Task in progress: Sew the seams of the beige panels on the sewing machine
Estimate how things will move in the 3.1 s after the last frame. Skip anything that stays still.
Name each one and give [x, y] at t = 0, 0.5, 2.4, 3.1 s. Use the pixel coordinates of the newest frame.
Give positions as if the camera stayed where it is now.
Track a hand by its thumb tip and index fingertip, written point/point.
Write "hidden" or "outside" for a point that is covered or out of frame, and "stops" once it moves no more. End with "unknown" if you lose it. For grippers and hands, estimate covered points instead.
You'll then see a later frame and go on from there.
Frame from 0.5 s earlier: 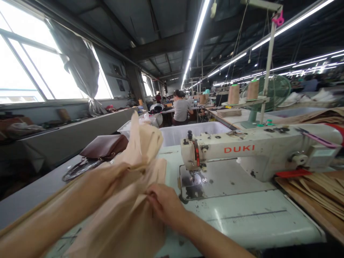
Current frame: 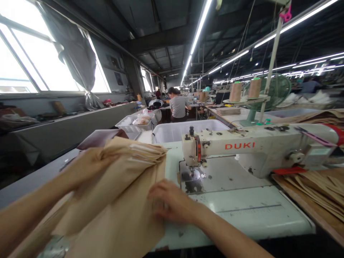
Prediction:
stack of beige panels: [121, 195] [122, 192] [131, 204] [130, 206]
left hand: [121, 154]/[116, 157] [111, 167]/[127, 152] [134, 231]/[141, 216] [125, 228]/[130, 225]
right hand: [151, 215]/[148, 199] [154, 231]/[153, 233] [154, 221]/[155, 221] [157, 223]/[156, 222]

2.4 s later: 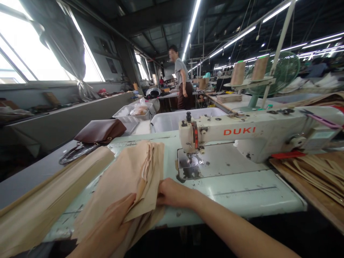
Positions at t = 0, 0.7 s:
left hand: [133, 214]/[140, 201] [124, 212]/[129, 208]

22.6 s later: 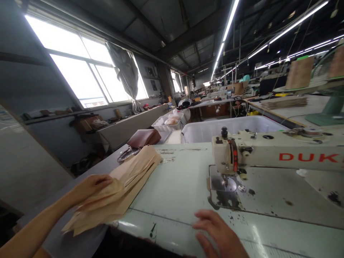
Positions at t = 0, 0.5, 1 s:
stack of beige panels: [113, 192] [111, 191] [111, 184]
left hand: [112, 179]/[109, 182] [113, 178]/[109, 186] [108, 163]/[104, 169]
right hand: [185, 233]/[178, 226] [127, 207]/[129, 205] [114, 204]/[119, 205]

